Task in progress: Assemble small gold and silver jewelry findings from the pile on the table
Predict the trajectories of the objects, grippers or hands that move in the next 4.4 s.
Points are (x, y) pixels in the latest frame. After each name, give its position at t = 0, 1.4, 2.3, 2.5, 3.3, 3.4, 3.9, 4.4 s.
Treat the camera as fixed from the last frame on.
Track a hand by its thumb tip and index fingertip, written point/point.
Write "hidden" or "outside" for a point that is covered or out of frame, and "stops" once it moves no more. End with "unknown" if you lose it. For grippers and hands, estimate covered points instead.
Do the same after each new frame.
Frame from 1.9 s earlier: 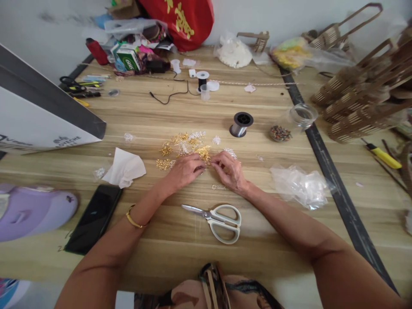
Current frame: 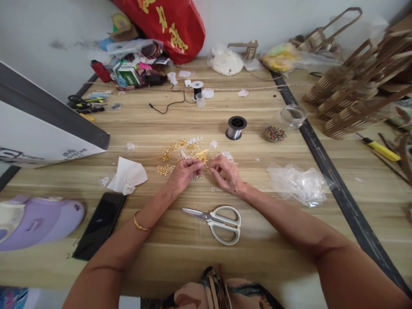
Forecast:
right hand: (211, 170)/(210, 171) (211, 171)/(210, 171) (211, 171)/(210, 171) (211, 172)/(209, 171) (210, 172)/(209, 171) (210, 172)/(209, 171) (208, 173)/(208, 170) (206, 177)/(207, 170)

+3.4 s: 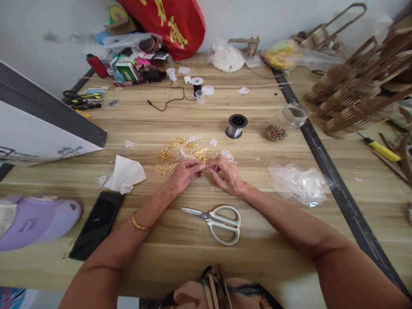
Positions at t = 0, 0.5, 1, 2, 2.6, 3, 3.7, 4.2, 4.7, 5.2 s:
left hand: (207, 167)/(206, 169) (205, 166)/(205, 167) (204, 165)/(202, 167) (204, 166)/(203, 168) (201, 165)/(200, 167) (196, 171)/(199, 172) (196, 170)/(199, 173) (203, 173)/(203, 175) stops

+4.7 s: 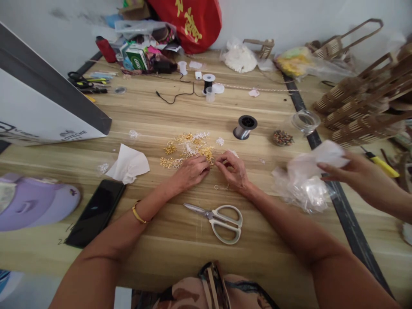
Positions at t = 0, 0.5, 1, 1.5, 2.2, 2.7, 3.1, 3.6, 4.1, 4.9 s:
thin beading wire with clasp and beads: (216, 163) (216, 164) (217, 164) (218, 164) (216, 163) (215, 164) (215, 164) (216, 164) (215, 165) (223, 185)
left hand: (209, 170)/(207, 172) (207, 169)/(206, 171) (206, 167)/(208, 170) (205, 165)/(207, 169) (205, 166)/(205, 168) (202, 166)/(203, 167) (200, 165)/(204, 165) (201, 166)/(202, 168) (206, 168)/(206, 170) (206, 167)/(205, 169)

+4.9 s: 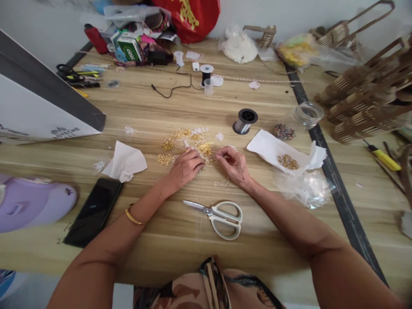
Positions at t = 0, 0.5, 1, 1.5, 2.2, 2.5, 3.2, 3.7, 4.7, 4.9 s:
thin beading wire with clasp and beads: (223, 182) (223, 181) (224, 181) (226, 180) (222, 179) (219, 178) (215, 173) (216, 174) (216, 180) (216, 180)
left hand: (205, 164)/(204, 166) (204, 163)/(204, 165) (204, 165)/(204, 165) (214, 180)/(220, 173) (217, 186)/(215, 188) (213, 182)/(212, 186) (210, 178)/(212, 178) (208, 179)/(215, 178) (208, 181)/(213, 183) (208, 182)/(213, 184)
right hand: (217, 157)/(216, 159) (221, 152)/(221, 154) (222, 149)/(223, 153) (225, 149)/(225, 153) (224, 150)/(224, 154) (224, 149)/(224, 153) (224, 150)/(224, 153) (221, 152)/(222, 155) (218, 156)/(219, 158) (218, 156)/(219, 158)

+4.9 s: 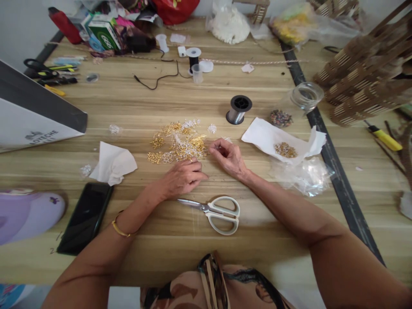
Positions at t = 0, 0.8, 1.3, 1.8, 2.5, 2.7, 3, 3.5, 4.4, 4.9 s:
thin beading wire with clasp and beads: (209, 176) (205, 176) (204, 178) (204, 178) (203, 179) (203, 179) (203, 180) (203, 180) (200, 183) (201, 183)
left hand: (202, 178)/(207, 180) (199, 188)/(203, 191) (200, 188)/(195, 194) (197, 190)/(193, 195) (197, 188)/(197, 196) (197, 188)/(199, 194) (197, 186)/(201, 192) (197, 186)/(202, 191) (195, 187)/(193, 194) (196, 187)/(193, 192)

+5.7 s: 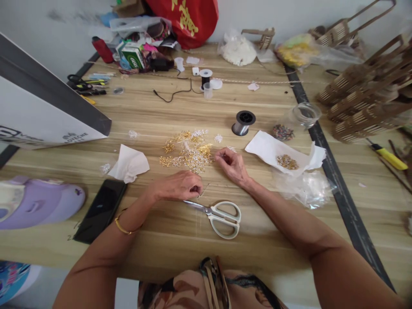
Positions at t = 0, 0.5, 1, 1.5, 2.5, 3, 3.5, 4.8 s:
small white bead: hidden hidden hidden hidden (201, 155) (203, 160) (204, 164) (206, 167)
left hand: (197, 193)/(195, 198) (197, 166)/(198, 169) (196, 133)/(197, 132) (197, 134)/(199, 136) (204, 157)/(201, 157) (203, 162)/(200, 161) (204, 165)/(202, 163) (206, 169)/(205, 167)
right hand: (216, 158)/(216, 160) (215, 157)/(216, 160) (216, 158)/(216, 160) (215, 158)/(215, 160) (214, 160)/(214, 162) (213, 162)/(212, 164) (212, 168)/(210, 168) (211, 170)/(210, 170)

